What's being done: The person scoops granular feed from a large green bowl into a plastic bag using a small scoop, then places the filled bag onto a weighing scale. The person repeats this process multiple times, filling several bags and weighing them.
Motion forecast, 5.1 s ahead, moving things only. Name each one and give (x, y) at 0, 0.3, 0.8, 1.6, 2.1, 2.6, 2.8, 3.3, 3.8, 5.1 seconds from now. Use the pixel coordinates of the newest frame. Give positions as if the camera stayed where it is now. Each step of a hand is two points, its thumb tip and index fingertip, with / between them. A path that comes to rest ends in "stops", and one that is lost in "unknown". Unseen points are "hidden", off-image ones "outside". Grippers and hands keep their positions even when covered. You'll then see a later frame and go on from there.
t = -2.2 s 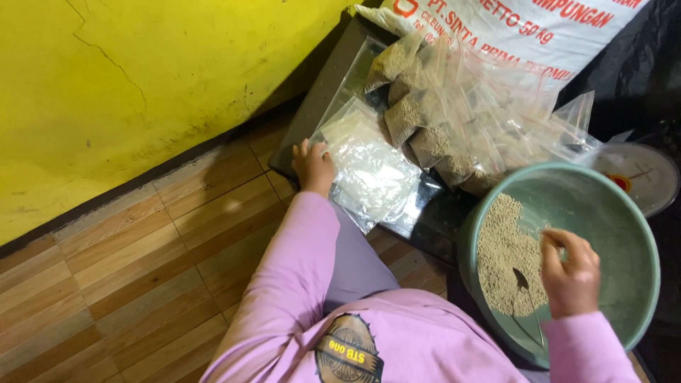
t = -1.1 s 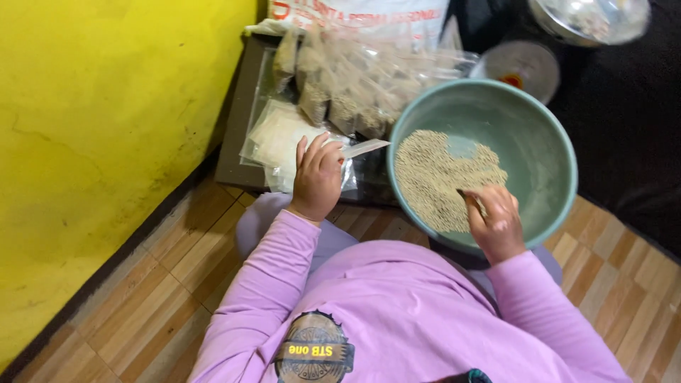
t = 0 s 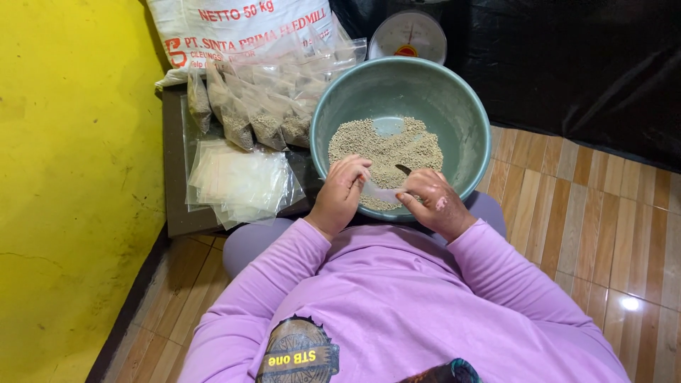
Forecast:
small clear plastic zip bag: (381, 193) (379, 185) (374, 181) (383, 174) (377, 182) (379, 185) (378, 182) (372, 175) (380, 177) (365, 182)
metal spoon: (406, 172) (406, 172) (406, 172) (406, 172) (406, 172) (406, 172) (406, 172) (406, 172) hidden (415, 146)
left hand: (365, 175)/(367, 177) (369, 173)/(367, 175) (364, 172)/(362, 154) (381, 186)/(380, 191) (369, 185)/(370, 191) (364, 187)/(365, 192) (371, 192)/(371, 197) (369, 191)/(370, 187) (373, 201)/(374, 192) (353, 189)/(351, 186)
right hand: (398, 195)/(401, 192) (391, 190)/(390, 190) (386, 189)/(389, 189) (379, 202)/(388, 201) (387, 189)/(395, 193) (397, 187)/(392, 189) (403, 178)/(403, 181) (384, 187)/(383, 181) (386, 186)/(393, 173) (431, 153)/(431, 157)

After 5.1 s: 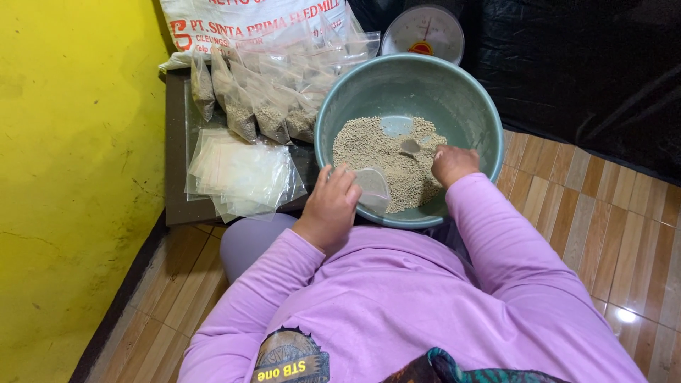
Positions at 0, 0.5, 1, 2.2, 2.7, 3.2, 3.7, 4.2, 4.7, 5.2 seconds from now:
small clear plastic zip bag: (371, 189) (369, 190) (369, 188) (373, 170) (373, 177) (377, 169) (374, 165) (375, 175) (378, 166) (376, 166)
metal spoon: (425, 150) (398, 151) (395, 143) (408, 122) (404, 152) (421, 115) (409, 115) (392, 148) (410, 118) (394, 133)
left hand: (359, 196)/(356, 192) (358, 196)/(355, 195) (355, 191)/(353, 190) (357, 174)/(356, 173) (361, 181)/(358, 181) (361, 173)/(361, 169) (360, 176)/(361, 172) (361, 183)/(361, 180) (365, 168)/(365, 165) (363, 168)/(363, 164)
right hand: (440, 159)/(440, 162) (405, 158)/(412, 160) (414, 130)/(412, 136) (438, 115)/(430, 117) (417, 140)/(417, 146) (453, 95)/(444, 101) (439, 104)/(433, 107) (400, 150)/(407, 150) (443, 96)/(435, 102) (410, 124)/(409, 126)

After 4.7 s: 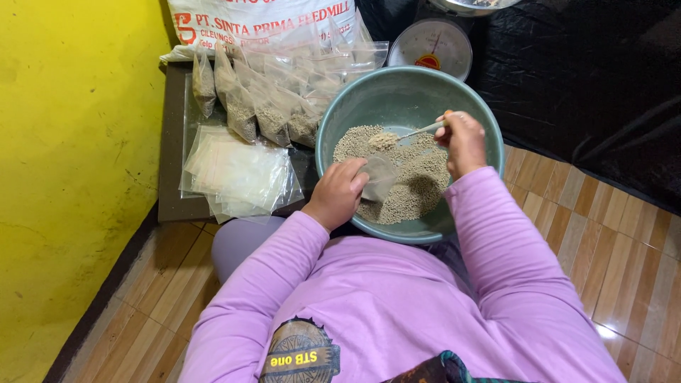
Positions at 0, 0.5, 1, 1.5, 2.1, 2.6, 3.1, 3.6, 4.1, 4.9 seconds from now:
metal spoon: (413, 133) (397, 152) (418, 161) (416, 150) (399, 154) (410, 157) (410, 141) (402, 146) (432, 154) (436, 131)
left hand: (365, 180)/(365, 177) (362, 179)/(363, 175) (362, 194)/(362, 190) (363, 189)/(363, 187) (362, 184)/(361, 180) (363, 198)/(362, 194) (361, 189)/(361, 185) (364, 181)/(364, 175) (367, 192)/(367, 188) (366, 185)/(367, 179)
right hand: (447, 112)/(439, 118) (414, 142)/(412, 144) (430, 151)/(431, 155) (447, 129)/(442, 134) (417, 142)/(413, 143) (425, 139)/(421, 149) (440, 125)/(433, 130) (428, 126)/(423, 130) (441, 137)/(441, 141) (475, 110)/(465, 113)

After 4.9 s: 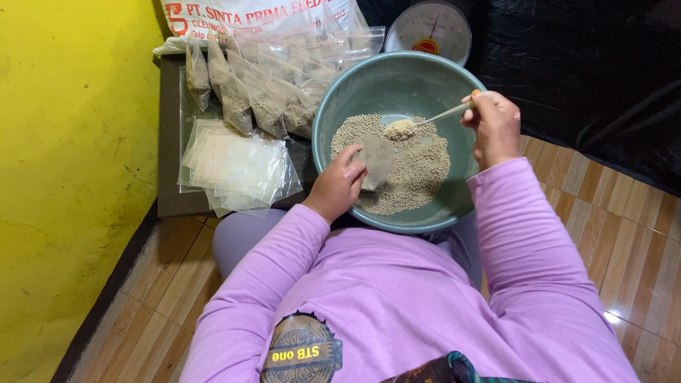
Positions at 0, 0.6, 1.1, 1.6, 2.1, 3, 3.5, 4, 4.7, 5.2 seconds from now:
small clear plastic zip bag: (376, 164) (368, 168) (376, 177) (378, 164) (376, 166) (372, 171) (376, 169) (372, 171) (389, 158) (408, 141)
metal spoon: (434, 118) (430, 128) (425, 137) (424, 140) (416, 135) (404, 141) (419, 184) hidden hidden hidden
left hand: (364, 174)/(365, 168) (361, 176)/(362, 170) (361, 177)/(361, 174) (366, 173)/(367, 173) (365, 178)/(364, 177) (360, 176)/(359, 173) (363, 180)/(363, 177) (361, 180)/(361, 179) (348, 182)/(338, 183) (242, 209)/(224, 186)
right hand: (473, 94)/(463, 98) (374, 170)/(371, 167) (470, 110)/(460, 118) (435, 131)/(431, 139) (443, 120)/(437, 122) (429, 134)/(423, 136) (428, 190)/(430, 191) (389, 167)/(392, 167) (414, 151)/(414, 156) (436, 131)/(437, 137)

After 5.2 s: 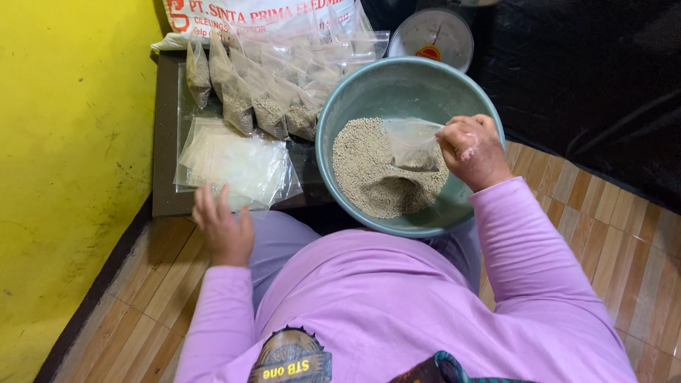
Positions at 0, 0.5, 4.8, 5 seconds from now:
left hand: (244, 210)/(227, 185) (187, 300)/(171, 285) unknown
right hand: (441, 137)/(443, 143) (438, 136)/(434, 139) (420, 195)/(424, 200) (432, 189)/(420, 179)

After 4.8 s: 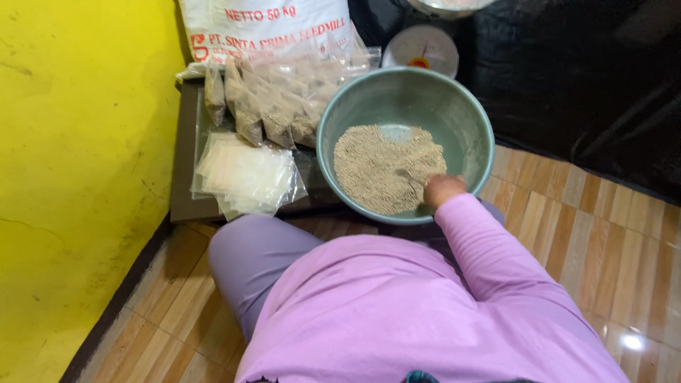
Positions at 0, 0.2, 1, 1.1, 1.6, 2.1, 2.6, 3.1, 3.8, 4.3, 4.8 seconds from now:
metal spoon: (416, 180) (419, 178) (394, 132) (397, 126) (393, 133) (415, 101) (474, 69) (496, 29) outside (457, 81) (396, 142)
right hand: (425, 191)/(429, 197) (435, 184)/(423, 177) (396, 131)/(391, 141) (403, 123)/(398, 132) (404, 127)/(399, 129) (443, 92)/(433, 95) (516, 60)/(511, 57) (546, 19)/(538, 15) outside (497, 68)/(497, 66) (404, 132)/(399, 140)

